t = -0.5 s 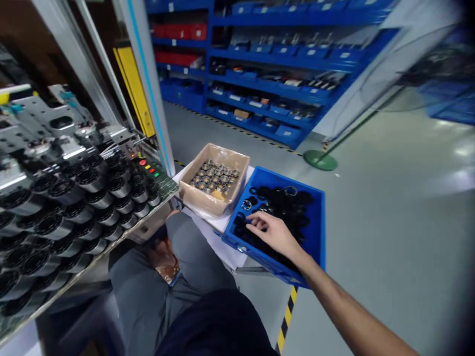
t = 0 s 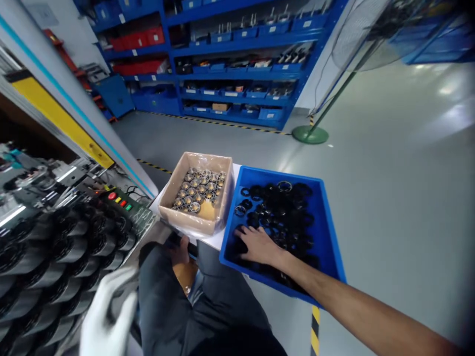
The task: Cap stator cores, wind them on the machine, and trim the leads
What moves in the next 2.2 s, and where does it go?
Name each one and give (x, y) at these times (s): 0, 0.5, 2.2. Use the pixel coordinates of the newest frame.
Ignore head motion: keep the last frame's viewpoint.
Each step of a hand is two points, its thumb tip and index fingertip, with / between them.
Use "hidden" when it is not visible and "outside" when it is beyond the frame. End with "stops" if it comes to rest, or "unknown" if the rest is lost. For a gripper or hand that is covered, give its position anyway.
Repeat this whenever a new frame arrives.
bunch of black plastic end caps: (243, 245) (247, 248) (169, 299)
left hand: (148, 268)/(153, 253) (201, 208)/(198, 203) (166, 293)/(166, 271)
right hand: (235, 249)/(233, 234) (248, 257)/(230, 243) (174, 308)/(164, 288)

